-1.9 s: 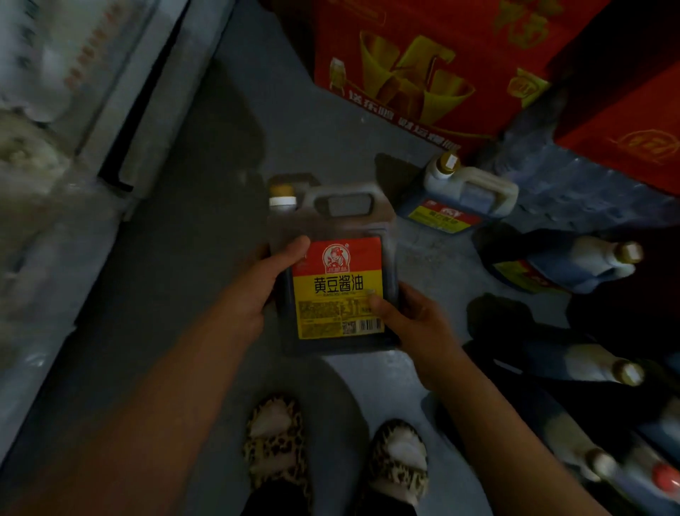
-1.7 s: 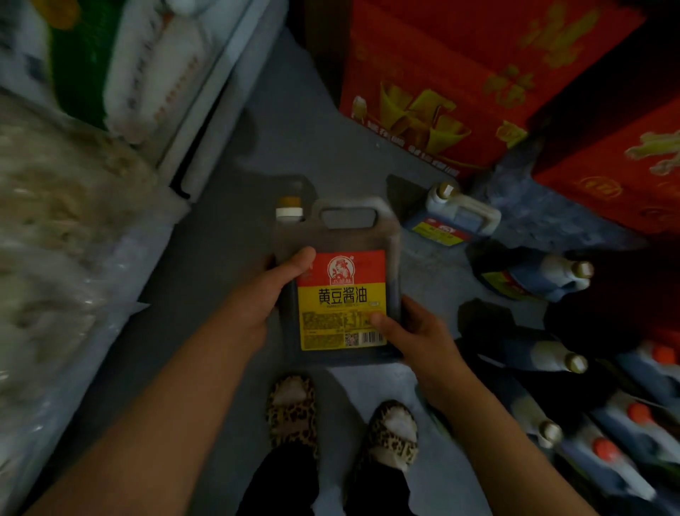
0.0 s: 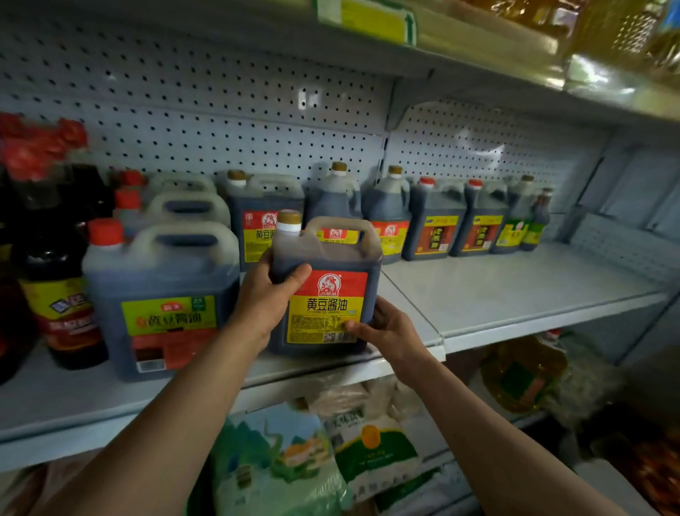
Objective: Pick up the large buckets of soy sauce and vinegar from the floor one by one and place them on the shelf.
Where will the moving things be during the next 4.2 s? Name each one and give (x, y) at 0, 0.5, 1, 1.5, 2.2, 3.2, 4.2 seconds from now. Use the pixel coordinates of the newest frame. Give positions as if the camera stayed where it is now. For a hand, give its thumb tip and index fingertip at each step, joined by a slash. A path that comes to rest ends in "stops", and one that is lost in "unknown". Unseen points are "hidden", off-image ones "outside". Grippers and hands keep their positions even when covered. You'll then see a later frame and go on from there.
rectangular soy sauce jug with gold cap: (325, 287) (298, 251) (289, 246) stops
left hand: (307, 264)/(291, 253) (282, 239)/(253, 224) (271, 234)/(239, 221) (368, 270)/(320, 260) outside outside outside
right hand: (348, 325)/(353, 301) (315, 285)/(322, 269) (308, 280)/(315, 266) (445, 304)/(467, 282) outside outside outside

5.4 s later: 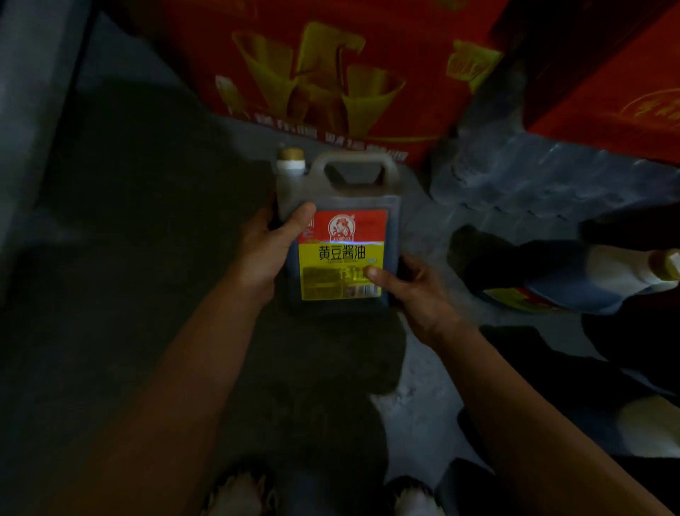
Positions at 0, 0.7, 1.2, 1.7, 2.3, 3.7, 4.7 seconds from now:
rectangular soy sauce jug with gold cap: (340, 234) (284, 504) hidden hidden hidden hidden hidden
left hand: (310, 212)/(306, 203) (108, 307)/(152, 295) unknown
right hand: (368, 275)/(369, 258) outside/(431, 426) unknown

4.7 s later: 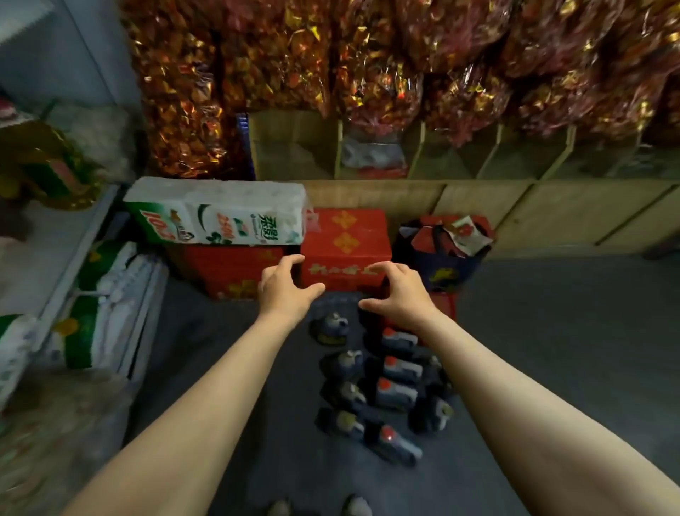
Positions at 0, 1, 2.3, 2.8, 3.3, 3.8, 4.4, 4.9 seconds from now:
round soy sauce jug with gold cap: (344, 423) (344, 423) (343, 429) (321, 438) (317, 433) (314, 433) (317, 447) (274, 403)
left hand: (322, 280)/(301, 256) (350, 416)/(332, 397) (343, 441)/(337, 414) (320, 424)/(310, 419) (312, 420)/(309, 420) (308, 421)/(304, 423) (305, 431)/(304, 435) (251, 380)/(246, 388)
right hand: (358, 301)/(371, 267) (377, 421)/(382, 394) (343, 445)/(352, 421) (330, 442)/(329, 430) (326, 437)/(328, 423) (324, 434)/(324, 425) (330, 442)/(329, 428) (297, 394)/(291, 373)

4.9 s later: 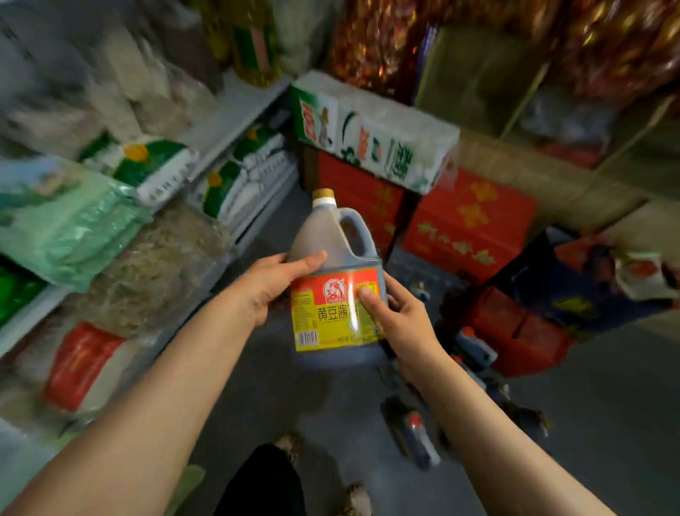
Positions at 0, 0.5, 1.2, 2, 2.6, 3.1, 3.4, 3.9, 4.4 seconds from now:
round soy sauce jug with gold cap: (335, 289) outside outside outside outside outside outside hidden hidden
left hand: (325, 257)/(317, 265) outside outside outside outside outside outside (326, 35)/outside (472, 204)/(454, 157)
right hand: (359, 295)/(362, 276) outside outside outside outside outside outside (370, 50)/outside (518, 225)/(564, 173)

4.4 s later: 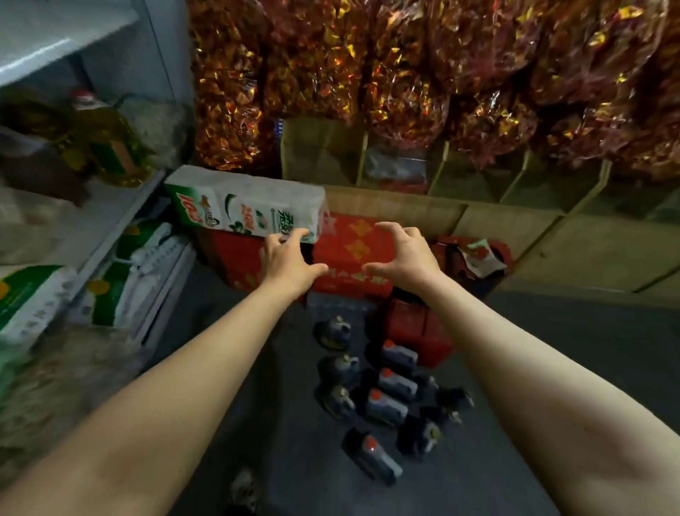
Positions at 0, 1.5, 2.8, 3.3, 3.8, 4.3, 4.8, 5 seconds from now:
round soy sauce jug with gold cap: (337, 401) (337, 401) (323, 414) (291, 406) (215, 358) outside outside outside
left hand: (326, 262)/(305, 231) (337, 395)/(334, 378) (324, 408)/(317, 395) (292, 384)/(281, 394) (209, 340)/(193, 342) outside outside outside
right hand: (361, 268)/(378, 224) (339, 413)/(360, 407) (325, 426)/(330, 421) (301, 409)/(303, 407) (224, 351)/(229, 356) outside outside outside

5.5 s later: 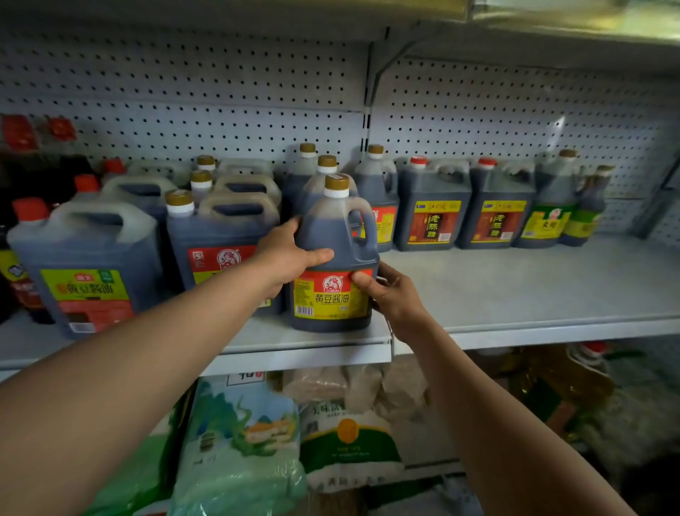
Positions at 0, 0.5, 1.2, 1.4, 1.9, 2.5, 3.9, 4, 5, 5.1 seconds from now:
round soy sauce jug with gold cap: (334, 262) (332, 265) (283, 287) (283, 287) hidden hidden hidden hidden hidden hidden
left hand: (334, 254)/(311, 220) (327, 254)/(299, 229) outside outside unknown
right hand: (353, 276)/(354, 264) (373, 280)/(395, 271) outside unknown

